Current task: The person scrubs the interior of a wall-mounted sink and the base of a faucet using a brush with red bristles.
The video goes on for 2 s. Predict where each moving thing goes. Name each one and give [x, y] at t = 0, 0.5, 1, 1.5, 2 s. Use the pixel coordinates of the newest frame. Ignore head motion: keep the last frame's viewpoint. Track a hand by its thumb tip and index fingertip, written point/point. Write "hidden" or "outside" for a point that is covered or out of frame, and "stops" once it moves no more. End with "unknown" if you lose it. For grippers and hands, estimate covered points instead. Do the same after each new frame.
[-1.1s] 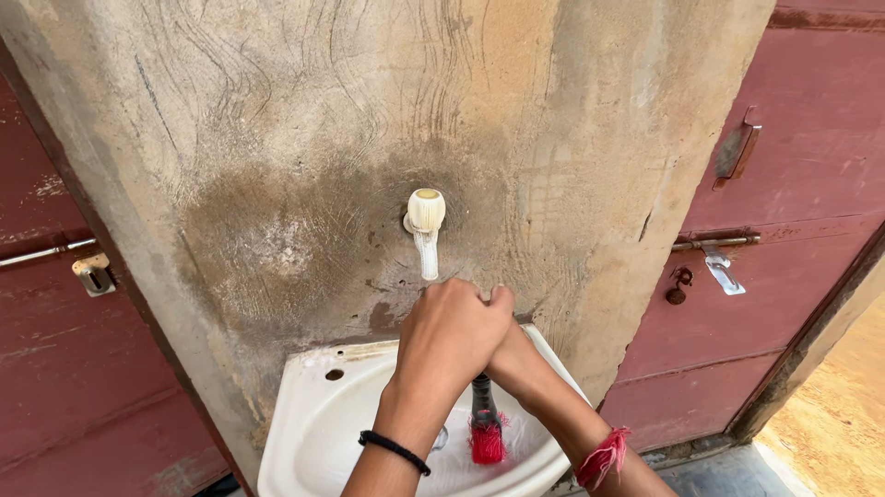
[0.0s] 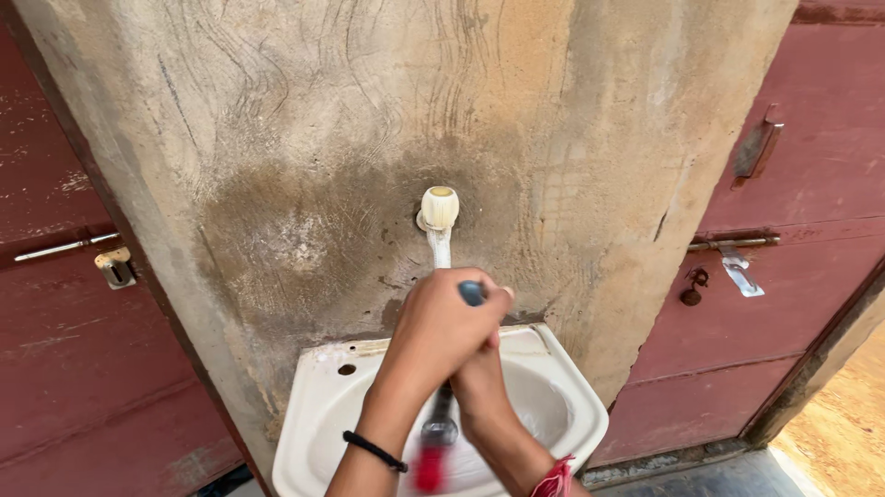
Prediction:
black-handled brush with red bristles: [445, 391] [455, 384] [475, 381] [471, 390] [495, 374]
left hand: [507, 301]/[497, 321] [495, 309]/[488, 325] [503, 323]/[509, 327] [527, 325]/[521, 335] [529, 328]/[528, 339]
right hand: [435, 330]/[441, 329] [439, 329]/[442, 313] [446, 339]/[446, 331] [461, 350]/[464, 322] [460, 346]/[458, 324]

